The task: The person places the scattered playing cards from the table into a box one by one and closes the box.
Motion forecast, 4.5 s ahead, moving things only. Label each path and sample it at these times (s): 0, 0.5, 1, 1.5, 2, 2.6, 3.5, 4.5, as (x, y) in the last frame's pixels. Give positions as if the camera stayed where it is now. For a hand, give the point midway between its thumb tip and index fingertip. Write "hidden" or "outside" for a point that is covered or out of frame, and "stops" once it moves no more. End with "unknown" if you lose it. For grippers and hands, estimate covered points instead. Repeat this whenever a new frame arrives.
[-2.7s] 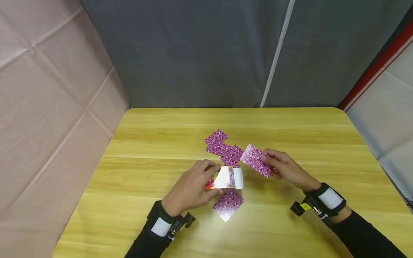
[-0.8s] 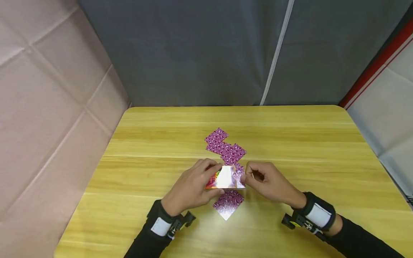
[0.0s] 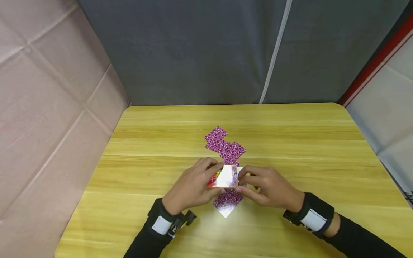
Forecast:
colorful playing card box: (222, 176) (216, 173) (213, 172) (214, 171) (214, 173) (215, 174) (218, 177) (219, 176)
purple patterned playing card: (228, 202) (228, 202) (227, 201) (232, 203) (241, 175) (246, 162) (241, 177) (237, 176)
left hand: (225, 178) (219, 177) (215, 174) (216, 175) (217, 177) (218, 177) (223, 178) (224, 178)
right hand: (241, 192) (246, 174) (232, 193) (234, 189) (250, 171) (261, 158) (245, 169) (245, 179)

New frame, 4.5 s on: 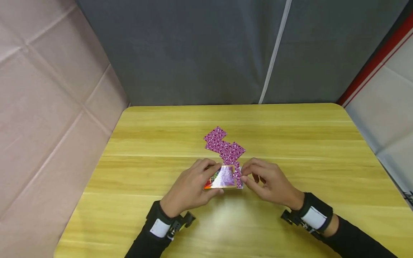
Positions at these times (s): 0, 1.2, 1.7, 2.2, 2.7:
purple patterned playing card: hidden hidden (239, 184) (246, 188) (248, 182)
right hand: (245, 180) (237, 177) (238, 182) (244, 186) (256, 176)

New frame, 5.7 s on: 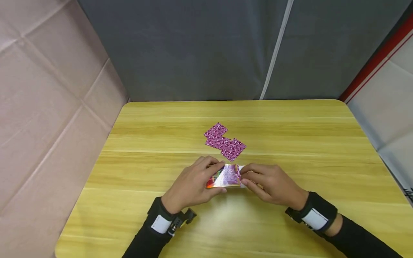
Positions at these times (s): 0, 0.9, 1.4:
right hand: (245, 184) (241, 152) (233, 149)

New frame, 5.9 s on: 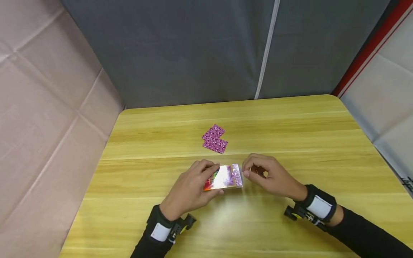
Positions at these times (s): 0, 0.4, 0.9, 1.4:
right hand: (247, 177) (242, 190) (236, 168) (227, 158)

